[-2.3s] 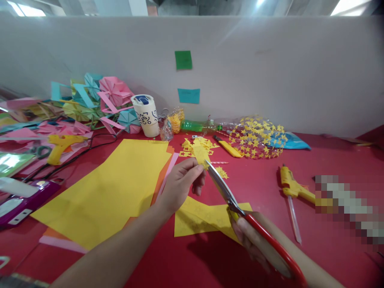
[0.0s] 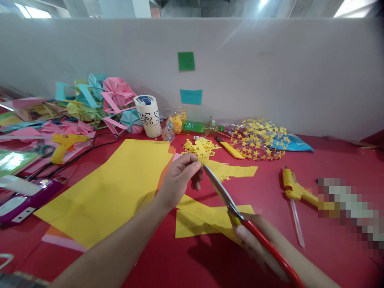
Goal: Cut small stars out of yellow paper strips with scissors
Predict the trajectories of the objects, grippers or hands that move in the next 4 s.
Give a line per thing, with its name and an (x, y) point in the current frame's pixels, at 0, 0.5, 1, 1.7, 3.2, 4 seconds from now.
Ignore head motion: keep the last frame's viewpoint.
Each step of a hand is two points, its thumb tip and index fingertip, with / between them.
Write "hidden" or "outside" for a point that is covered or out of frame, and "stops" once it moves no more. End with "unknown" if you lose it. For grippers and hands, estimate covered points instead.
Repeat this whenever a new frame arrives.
yellow paper strip: (231, 170) (232, 172) (232, 174) (229, 170) (213, 160) (217, 158)
left hand: (200, 162)/(199, 171) (200, 163)/(200, 171) (201, 164)/(200, 173) (201, 165)/(199, 174) (206, 170)/(206, 185) (203, 168)/(206, 177)
right hand: (231, 225)/(229, 224) (235, 222)/(228, 220) (235, 223)/(240, 245) (234, 220)/(236, 238) (236, 220)/(240, 246) (228, 224)/(241, 241)

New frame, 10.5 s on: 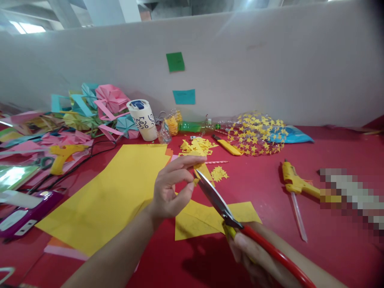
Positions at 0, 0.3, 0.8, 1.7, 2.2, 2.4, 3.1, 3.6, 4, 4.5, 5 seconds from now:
red-handled scissors: (233, 222) (235, 221) (240, 212) (249, 198) (254, 202) (251, 204) (235, 213) stops
yellow paper strip: (203, 171) (202, 172) (197, 194) stops
small yellow paper star cutout: (196, 181) (196, 181) (208, 192) (228, 209) (229, 205) (221, 190) (194, 164) stops
left hand: (194, 186)/(199, 191) (193, 186)/(198, 192) (187, 175)/(185, 181) (226, 210)/(223, 216) (230, 206)/(226, 207) (220, 190)/(215, 192) (192, 164)/(190, 168) stops
right hand: (234, 229)/(241, 259) (231, 225)/(243, 254) (232, 220)/(244, 245) (230, 208)/(234, 211) (232, 210)/(237, 214) (232, 213)/(241, 222) (226, 224)/(235, 239) (232, 222)/(238, 242) (236, 223)/(236, 238) (238, 222)/(236, 238) (235, 221)/(235, 239)

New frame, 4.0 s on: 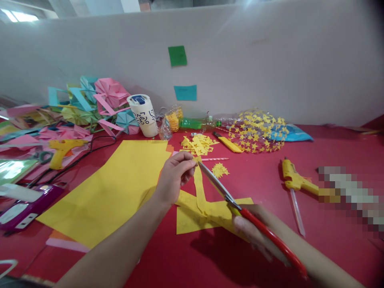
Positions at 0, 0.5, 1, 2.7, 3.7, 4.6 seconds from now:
left hand: (195, 161)/(193, 164) (193, 160)/(190, 163) (194, 161)/(192, 165) (197, 164)/(194, 168) (196, 163)/(194, 168) (200, 165)/(197, 173)

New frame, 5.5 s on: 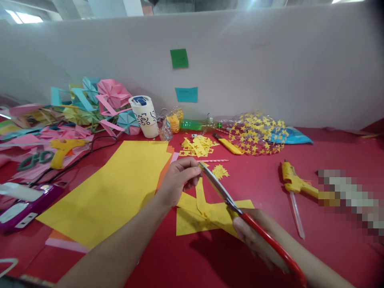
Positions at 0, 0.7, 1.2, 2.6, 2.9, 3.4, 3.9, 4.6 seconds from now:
red-handled scissors: (237, 210) (253, 186) (252, 188) (250, 189) (244, 191) (252, 189) (240, 200) (239, 204)
yellow paper strip with star outlines: (208, 214) (208, 214) (208, 214) (208, 214) (219, 193) (220, 181) (197, 157) (202, 166)
left hand: (200, 169)/(196, 175) (205, 172)/(201, 180) (219, 177)/(216, 179) (204, 190)/(204, 191) (217, 190)/(212, 182) (223, 187)/(216, 193) (200, 161)/(197, 168) (204, 167)/(205, 173)
right hand: (225, 218)/(248, 237) (246, 188)/(248, 209) (241, 188)/(248, 207) (237, 189)/(244, 206) (229, 202)/(241, 212) (238, 198)/(246, 207) (231, 213)/(250, 219) (231, 213)/(244, 227)

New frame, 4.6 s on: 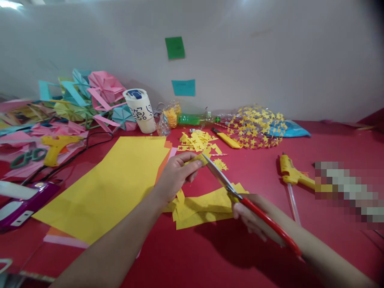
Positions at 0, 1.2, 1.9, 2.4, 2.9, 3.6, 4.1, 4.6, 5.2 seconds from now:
yellow paper strip with star outlines: (200, 160) (198, 162) (202, 186) (204, 184) (203, 185) (184, 182) (196, 168) (185, 150) (174, 146)
left hand: (202, 160)/(204, 166) (202, 162)/(201, 169) (204, 164)/(202, 175) (205, 165)/(203, 176) (204, 165)/(202, 175) (198, 161)/(196, 170) (195, 157)/(197, 163) (197, 154)/(200, 171) (196, 157)/(198, 171)
right hand: (230, 205)/(242, 218) (228, 202)/(245, 219) (233, 205)/(241, 222) (232, 206)/(239, 228) (230, 204)/(240, 226) (226, 207)/(244, 223) (232, 193)/(239, 217) (226, 202)/(237, 220) (232, 206)/(240, 226)

